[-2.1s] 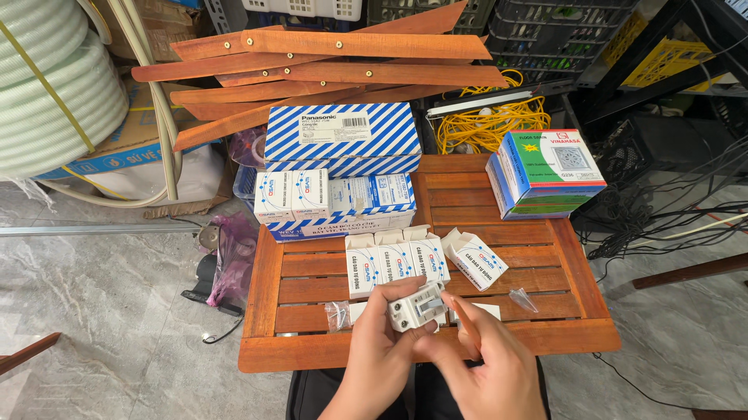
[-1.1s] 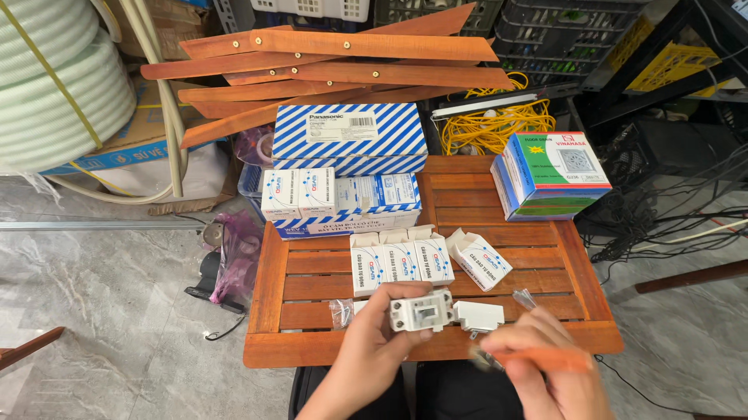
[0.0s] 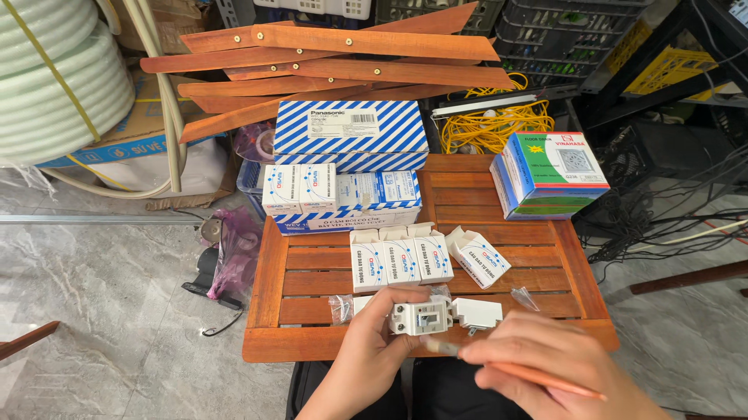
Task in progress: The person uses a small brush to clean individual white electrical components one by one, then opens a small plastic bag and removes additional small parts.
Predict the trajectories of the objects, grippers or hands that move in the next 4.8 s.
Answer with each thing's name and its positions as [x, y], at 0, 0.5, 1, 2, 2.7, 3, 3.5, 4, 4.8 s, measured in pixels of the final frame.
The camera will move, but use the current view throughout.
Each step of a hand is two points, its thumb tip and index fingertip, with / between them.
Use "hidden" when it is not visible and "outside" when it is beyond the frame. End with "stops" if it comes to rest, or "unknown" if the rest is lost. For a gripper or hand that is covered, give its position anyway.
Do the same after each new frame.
small brush with orange handle: [514, 369] [493, 379] [532, 329] [519, 341] [468, 386] [539, 320] [543, 336] [545, 336] [489, 361]
left hand: [423, 333]/[424, 303] [425, 336]/[427, 304] [423, 329]/[414, 305] [425, 330]/[415, 302] [419, 332]/[409, 303] [418, 335]/[402, 308] [432, 351]/[420, 307] [420, 329]/[426, 294] [408, 334]/[415, 298]
right hand: [480, 378]/[465, 352] [459, 390]/[451, 369] [494, 322]/[482, 316] [486, 322]/[476, 318] [434, 371]/[425, 360] [513, 306]/[500, 303] [531, 324]/[507, 314] [521, 322]/[506, 316] [448, 354]/[440, 341]

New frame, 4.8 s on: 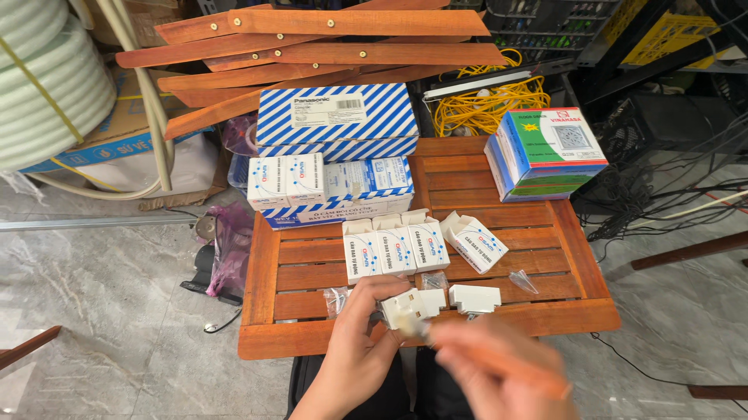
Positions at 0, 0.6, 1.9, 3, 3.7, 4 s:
white circuit breaker: [406, 310] [411, 320] [412, 315] [399, 315] [418, 320] [407, 320]
small brush with orange handle: [485, 355] [489, 350] [535, 315] [516, 328] [438, 395] [545, 313]
left hand: [404, 328]/[409, 291] [403, 341]/[417, 306] [418, 334]/[405, 307] [411, 332]/[382, 311] [425, 335]/[406, 314] [416, 339]/[396, 311]
right hand: [443, 349]/[434, 335] [460, 357]/[435, 329] [507, 314]/[495, 310] [487, 318]/[471, 316] [415, 381]/[404, 364] [517, 304]/[504, 294]

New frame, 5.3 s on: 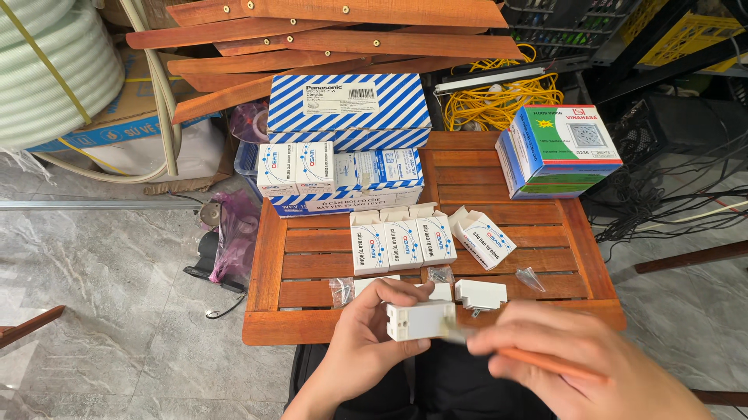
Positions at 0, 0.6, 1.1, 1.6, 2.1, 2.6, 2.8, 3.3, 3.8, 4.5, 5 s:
white circuit breaker: [421, 321] [386, 313] [413, 305] [414, 309] [414, 309] [410, 306] [404, 303] [414, 316] [413, 314] [394, 301] [410, 301]
small brush with orange handle: [524, 356] [531, 316] [537, 341] [504, 384] [460, 381] [454, 391] [547, 319] [504, 342] [508, 370] [549, 327] [554, 333]
left hand: [427, 344]/[411, 309] [415, 335]/[389, 300] [429, 320]/[417, 280] [416, 309]/[418, 297] [414, 309]/[417, 296] [412, 311]/[413, 291] [418, 318]/[407, 282] [426, 336]/[417, 294] [426, 334]/[416, 295] [402, 316]/[406, 265] [423, 315]/[409, 276]
right hand: [493, 367]/[473, 351] [510, 315]/[489, 296] [508, 336]/[486, 317] [471, 372]/[458, 356] [439, 368]/[421, 356] [430, 389]/[412, 371] [504, 310]/[495, 289] [474, 341]/[448, 312] [479, 383]/[460, 366] [539, 326]/[509, 303] [535, 324]/[516, 299]

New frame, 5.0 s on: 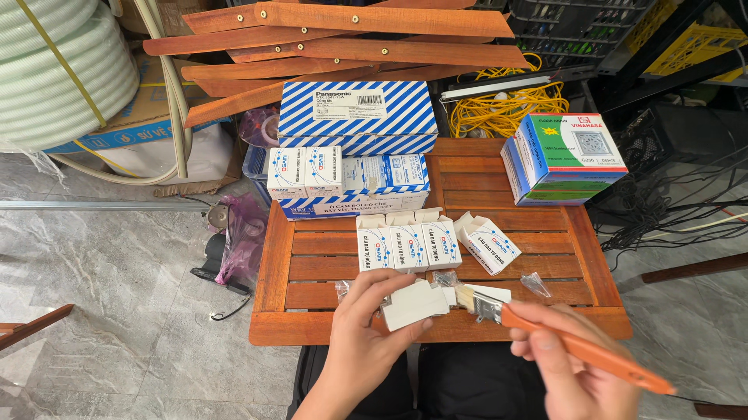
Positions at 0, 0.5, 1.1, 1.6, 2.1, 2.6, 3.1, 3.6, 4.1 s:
white circuit breaker: [415, 306] [412, 301] [419, 301] [417, 288] [421, 299] [427, 304] [427, 306] [426, 305] [420, 302]
small brush with orange handle: [559, 339] [534, 341] [519, 330] [504, 327] [453, 361] [492, 345] [498, 328] [506, 349] [510, 316]
left hand: [428, 320]/[414, 281] [425, 314]/[414, 275] [432, 318]/[421, 276] [431, 305]/[421, 264] [436, 316]/[427, 274] [414, 328]/[431, 276] [438, 327]/[430, 281] [426, 326]/[429, 279] [432, 322]/[425, 279]
right hand: [539, 330]/[520, 305] [499, 310]/[490, 309] [486, 308]/[479, 298] [460, 315]/[455, 303] [418, 366]/[407, 345] [456, 358]/[435, 330] [475, 330]/[450, 308] [480, 362]/[454, 340] [493, 324]/[464, 306]

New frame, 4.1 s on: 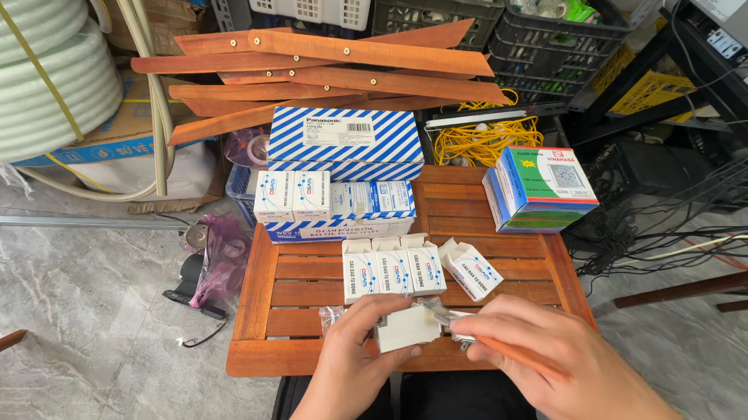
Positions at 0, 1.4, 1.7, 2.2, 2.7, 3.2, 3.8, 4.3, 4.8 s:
small brush with orange handle: [497, 343] [543, 347] [447, 390] [488, 365] [499, 365] [512, 340] [460, 394] [485, 351] [497, 383]
left hand: [420, 348]/[413, 304] [416, 343]/[387, 308] [424, 349]/[396, 315] [415, 342]/[385, 312] [408, 339]/[379, 314] [408, 347]/[381, 319] [408, 347]/[390, 314] [416, 361]/[402, 327] [411, 357]/[392, 324]
right hand: [480, 351]/[453, 333] [512, 328]/[495, 326] [421, 372]/[409, 366] [452, 344]/[436, 339] [468, 345]/[452, 339] [483, 324]/[472, 312] [423, 375]/[413, 359] [458, 350]/[438, 328] [464, 396]/[440, 368]

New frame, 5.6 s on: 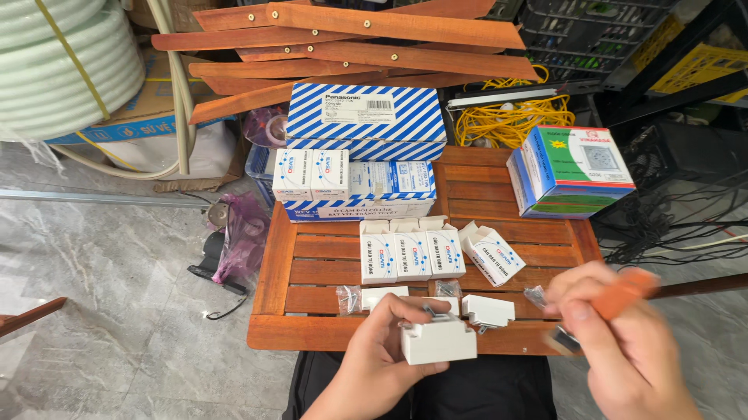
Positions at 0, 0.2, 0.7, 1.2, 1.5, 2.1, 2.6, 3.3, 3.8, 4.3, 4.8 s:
white circuit breaker: [438, 341] [444, 342] [449, 330] [473, 368] [497, 362] [509, 359] [515, 355] [379, 277] [370, 251] [377, 243] [372, 244]
small brush with orange handle: [598, 310] [527, 327] [538, 345] [499, 338] [546, 330] [563, 333] [565, 327] [408, 235] [378, 225] [385, 230] [389, 240]
small white open breaker box: [378, 255] [378, 255] [378, 255] [378, 255] [378, 255] [375, 261] [379, 256] [359, 255] [353, 261] [357, 258] [359, 257]
left hand: [447, 365]/[421, 327] [452, 361]/[431, 336] [443, 350]/[431, 304] [462, 357]/[481, 321] [399, 257]/[361, 241] [389, 261]/[376, 241] [382, 245]/[378, 243] [354, 273]/[359, 259] [347, 274]/[347, 257] [367, 275]/[351, 252] [366, 274]/[351, 251]
right hand: [578, 302]/[557, 329] [482, 360]/[533, 361] [465, 365]/[515, 370] [498, 399]/[438, 348] [518, 377]/[521, 367] [520, 380]/[541, 364] [523, 382]/[544, 354] [376, 294]/[403, 267] [363, 268]/[386, 245] [377, 262]/[388, 229] [383, 262]/[387, 238]

